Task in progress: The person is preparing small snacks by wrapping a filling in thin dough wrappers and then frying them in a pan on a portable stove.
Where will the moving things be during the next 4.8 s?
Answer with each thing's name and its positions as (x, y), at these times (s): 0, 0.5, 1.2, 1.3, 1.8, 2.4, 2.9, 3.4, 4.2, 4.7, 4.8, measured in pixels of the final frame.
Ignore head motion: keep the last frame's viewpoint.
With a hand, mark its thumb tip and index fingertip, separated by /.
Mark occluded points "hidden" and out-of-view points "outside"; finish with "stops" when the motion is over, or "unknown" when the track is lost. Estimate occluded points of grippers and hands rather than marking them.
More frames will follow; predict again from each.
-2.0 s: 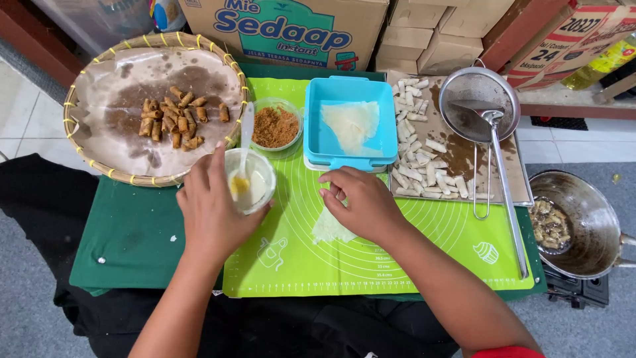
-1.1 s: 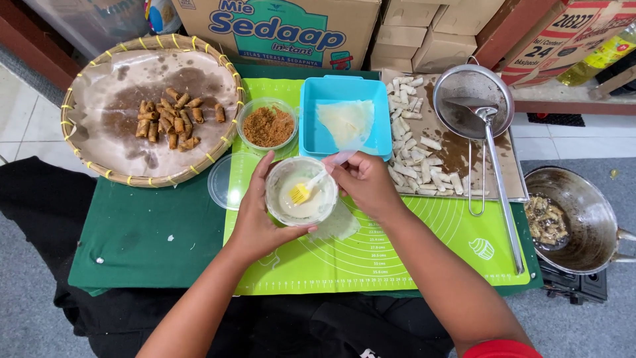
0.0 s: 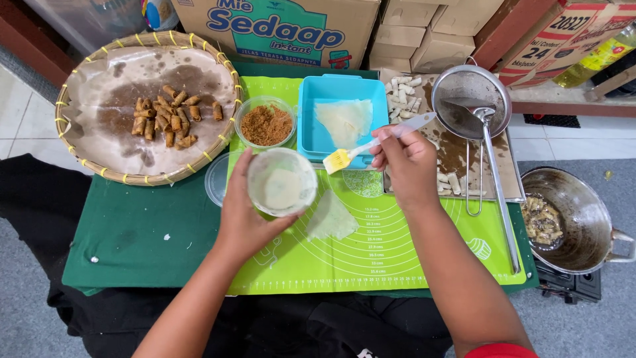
clear plastic cup of white paste: (282, 183) (238, 173) (237, 164) stops
pastry brush with yellow bristles: (378, 143) (377, 147) (374, 168) (374, 170) (364, 173) (376, 168) (369, 171) (373, 171) (308, 155) (250, 147) (244, 144)
left hand: (297, 217)/(247, 147) (261, 205)/(199, 144) (314, 218)/(313, 208) (317, 220)/(314, 210) (316, 216)/(312, 212) (316, 216)/(314, 212) (316, 216)/(313, 212) (316, 216)/(312, 212) (259, 195)/(220, 139) (195, 169)/(192, 136) (193, 168)/(189, 134)
right hand: (383, 133)/(374, 134) (383, 138)/(375, 137) (379, 159)/(372, 161) (377, 161)/(370, 163) (368, 168)/(361, 169) (380, 164)/(371, 164) (373, 168)/(366, 167) (379, 167)/(371, 167) (321, 150)/(313, 146) (257, 141)/(251, 141) (249, 137)/(243, 137)

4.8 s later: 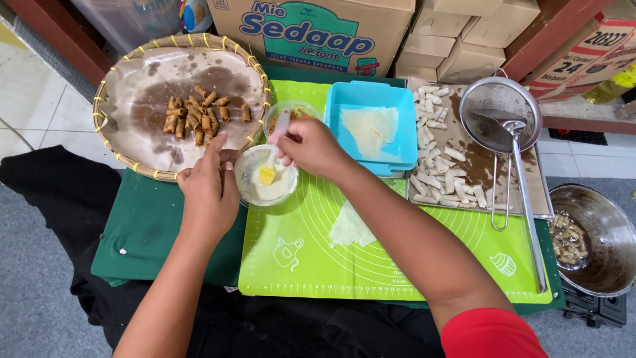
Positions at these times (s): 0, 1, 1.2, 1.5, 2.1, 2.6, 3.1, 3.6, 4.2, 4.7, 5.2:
small clear plastic spoon: hidden (310, 119) (311, 119) (305, 120) (300, 123) (304, 121) (331, 122) (383, 189) (380, 213) stops
left hand: (225, 167)/(224, 135) (294, 163)/(262, 132) (295, 160)/(259, 133) (296, 161)/(261, 140) (295, 160)/(263, 145) (294, 159)/(263, 144) (289, 152)/(273, 140) (342, 229)/(337, 213) (347, 232)/(344, 215) stops
right hand: (279, 140)/(273, 140) (324, 112)/(327, 117) (320, 110)/(325, 116) (316, 116)/(322, 117) (308, 113)/(313, 120) (317, 111)/(321, 126) (350, 114)/(348, 123) (403, 184)/(396, 192) (400, 213)/(395, 215) stops

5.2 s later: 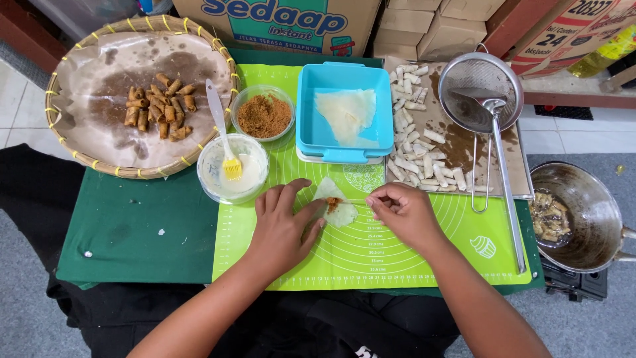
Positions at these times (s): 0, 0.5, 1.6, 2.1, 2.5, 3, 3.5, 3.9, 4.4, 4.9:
small clear plastic spoon: (353, 202) (352, 202) (353, 205) (339, 135) (278, 105) (279, 111) stops
left hand: (319, 219)/(321, 204) (319, 219)/(321, 204) (319, 221)/(319, 206) (282, 179)/(264, 152) (276, 169)/(255, 147) (309, 223)/(294, 208) (315, 220)/(305, 215) (315, 213)/(312, 205) (322, 208)/(321, 192) (320, 206)/(320, 186)
right hand: (373, 203)/(369, 201) (371, 202)/(368, 199) (374, 203)/(367, 201) (362, 141)/(357, 145) (291, 97)/(299, 112) (346, 206)/(351, 200) (347, 216)/(354, 212) (350, 213)/(354, 212) (347, 211)/(348, 206) (339, 208)/(335, 202)

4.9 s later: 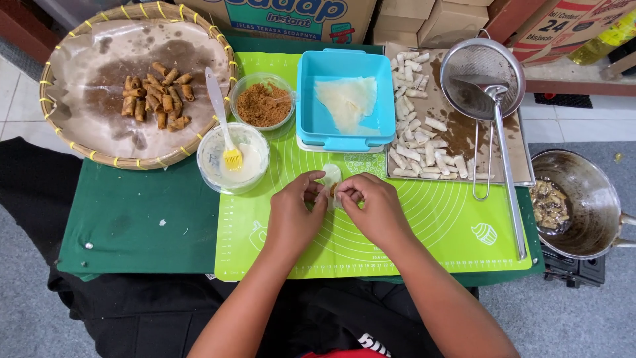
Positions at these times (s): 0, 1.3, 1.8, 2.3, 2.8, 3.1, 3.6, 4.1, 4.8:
left hand: (323, 194)/(323, 175) (327, 195)/(329, 169) (325, 206)/(329, 197) (331, 203)/(329, 196) (328, 197)/(327, 197) (329, 200)/(324, 198) (329, 198)/(322, 197) (326, 199)/(326, 192) (327, 197)/(327, 196)
right hand: (342, 196)/(338, 190) (347, 198)/(340, 195) (345, 201)/(348, 203) (346, 193)/(346, 197) stops

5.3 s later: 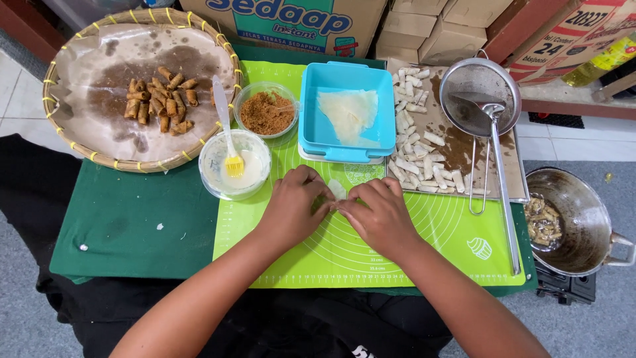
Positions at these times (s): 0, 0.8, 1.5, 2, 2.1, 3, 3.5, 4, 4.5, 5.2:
left hand: (328, 204)/(326, 201) (331, 203)/(327, 200) (334, 196)/(328, 197) (332, 196)/(330, 192) (331, 196)/(330, 192) (332, 201)/(328, 199) (331, 200)/(329, 197) (338, 196)/(329, 197) stops
right hand: (341, 206)/(344, 206) (342, 210)/(343, 201) (344, 198)/(346, 200) (345, 194)/(347, 195) (344, 196)/(347, 198) (345, 198)/(346, 199) (346, 201)/(348, 200) (350, 199)/(352, 197) (347, 198)/(352, 199) (345, 189)/(347, 192)

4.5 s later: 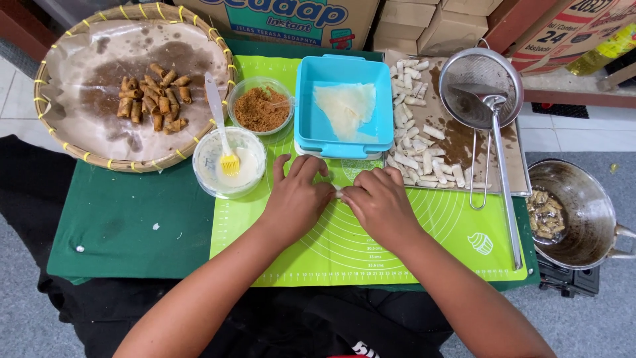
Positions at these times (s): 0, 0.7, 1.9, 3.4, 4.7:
thin triangular dough wrapper: (339, 193) (339, 187) (341, 187) (388, 173) hidden
left hand: (332, 193)/(327, 193) (331, 189)/(325, 191) (331, 193)/(328, 192) (379, 178)/(383, 161) (292, 146)/(297, 126)
right hand: (344, 195)/(349, 195) (342, 186)/(344, 189) (352, 195)/(347, 177) (408, 174)/(397, 164) (374, 125)/(370, 122)

